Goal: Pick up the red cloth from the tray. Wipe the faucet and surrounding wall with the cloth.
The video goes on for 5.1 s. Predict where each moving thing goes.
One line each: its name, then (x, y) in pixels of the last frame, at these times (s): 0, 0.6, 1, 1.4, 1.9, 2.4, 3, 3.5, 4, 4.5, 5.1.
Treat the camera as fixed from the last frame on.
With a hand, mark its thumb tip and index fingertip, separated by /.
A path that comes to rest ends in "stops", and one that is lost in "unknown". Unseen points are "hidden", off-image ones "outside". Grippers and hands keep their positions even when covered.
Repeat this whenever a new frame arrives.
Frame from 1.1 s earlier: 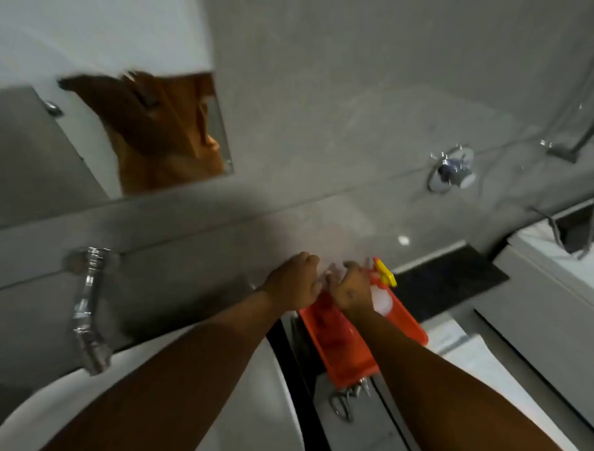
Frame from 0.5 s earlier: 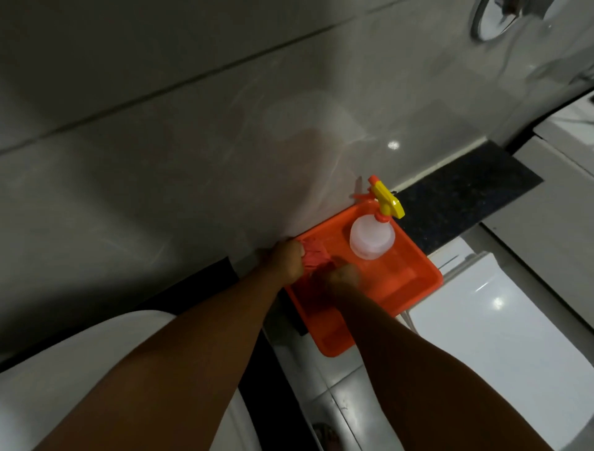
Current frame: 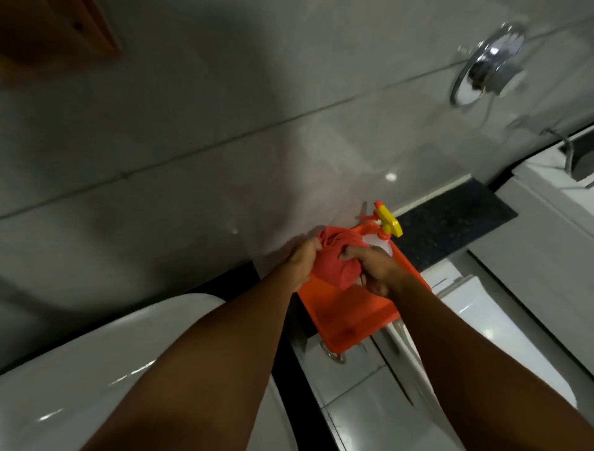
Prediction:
red cloth: (336, 256) (150, 201) outside outside outside outside outside outside outside outside outside
left hand: (319, 244)/(324, 246) (97, 160)/(120, 155) outside outside outside outside outside outside outside outside outside
right hand: (338, 259)/(334, 252) (167, 198)/(165, 167) outside outside (1, 129)/outside outside outside (5, 127)/outside outside outside outside

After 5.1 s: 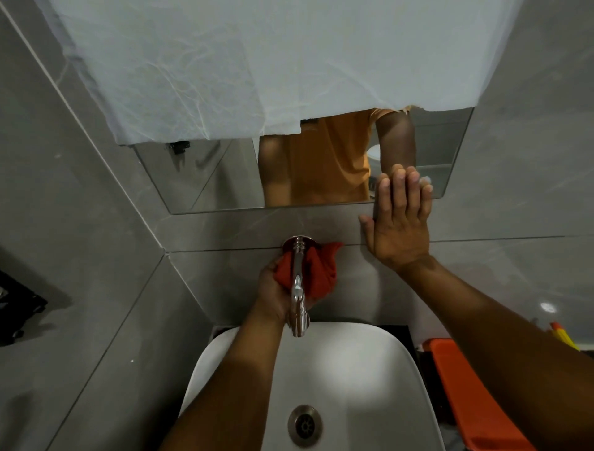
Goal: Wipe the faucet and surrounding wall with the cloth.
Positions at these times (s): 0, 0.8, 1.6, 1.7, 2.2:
red cloth: (309, 270) (303, 256) (301, 295) (300, 306) (322, 372)
left hand: (293, 257)/(315, 259) (295, 321)/(299, 277) (280, 261)/(308, 273) (290, 280)/(310, 288) (319, 383)/(333, 347)
right hand: (365, 211)/(392, 176) (365, 212)/(392, 176) (364, 214)/(390, 177) (364, 214)/(390, 176) (318, 343)/(321, 340)

